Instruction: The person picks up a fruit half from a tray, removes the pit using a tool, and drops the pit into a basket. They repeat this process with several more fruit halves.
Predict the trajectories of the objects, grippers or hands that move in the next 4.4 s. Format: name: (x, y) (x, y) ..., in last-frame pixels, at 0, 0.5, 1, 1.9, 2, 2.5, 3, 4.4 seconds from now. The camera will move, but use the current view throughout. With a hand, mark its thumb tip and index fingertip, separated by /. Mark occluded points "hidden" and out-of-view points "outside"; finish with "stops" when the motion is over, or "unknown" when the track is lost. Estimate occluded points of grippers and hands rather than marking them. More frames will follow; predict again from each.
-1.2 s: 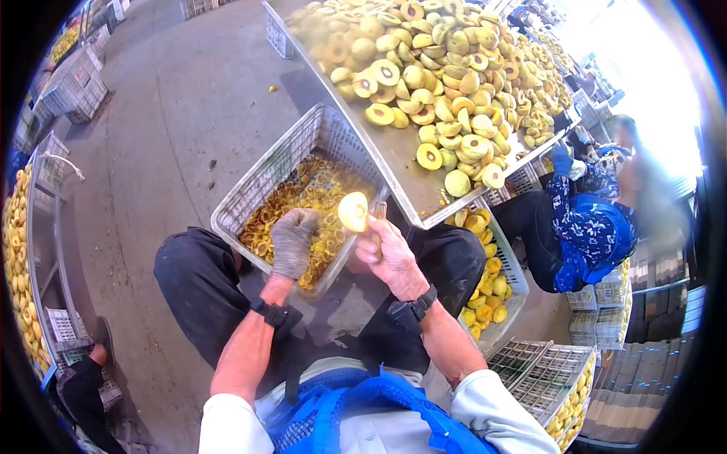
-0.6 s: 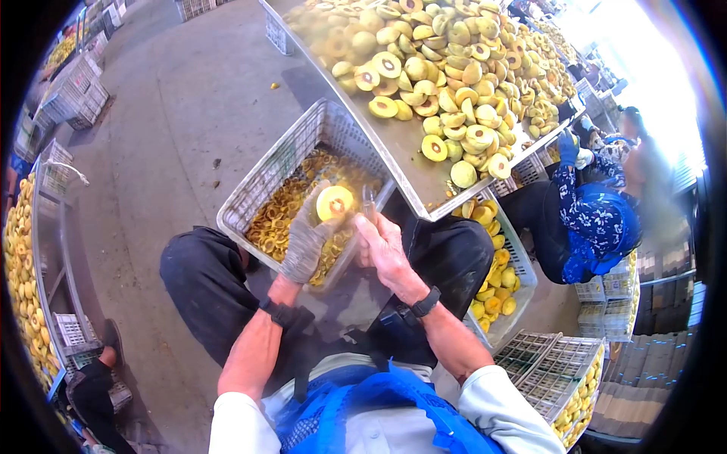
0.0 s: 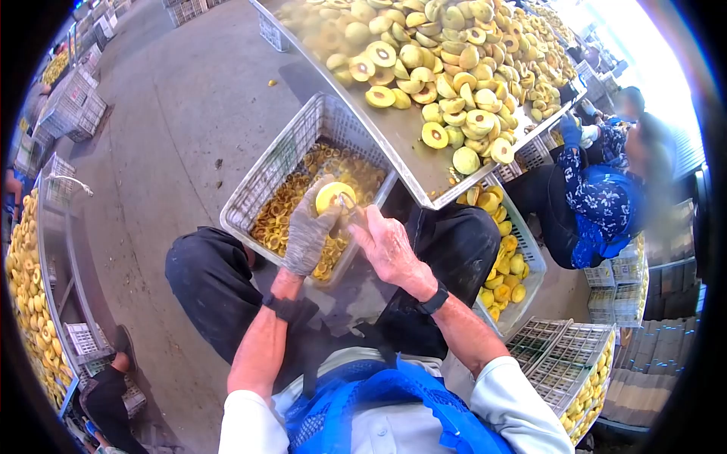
yellow peach half: (335, 199) (338, 203) (342, 212) (348, 214) (349, 216) (353, 217) (351, 224) (327, 226)
small metal pitting tool: (352, 212) (352, 213) (355, 224) (358, 226) (359, 232) (360, 237) (358, 242) (342, 233)
left hand: (338, 205)/(335, 180) (343, 206)/(329, 178) (343, 214)/(335, 185) (350, 223)/(343, 193) (351, 224)/(345, 193) (352, 225)/(351, 195) (358, 217)/(359, 202) (316, 202)/(327, 213)
right hand: (352, 227)/(369, 224) (353, 229)/(364, 225) (359, 243)/(368, 238) (360, 243)/(369, 235) (362, 244)/(368, 234) (360, 247)/(356, 234) (355, 255)/(352, 260) (358, 253)/(354, 238)

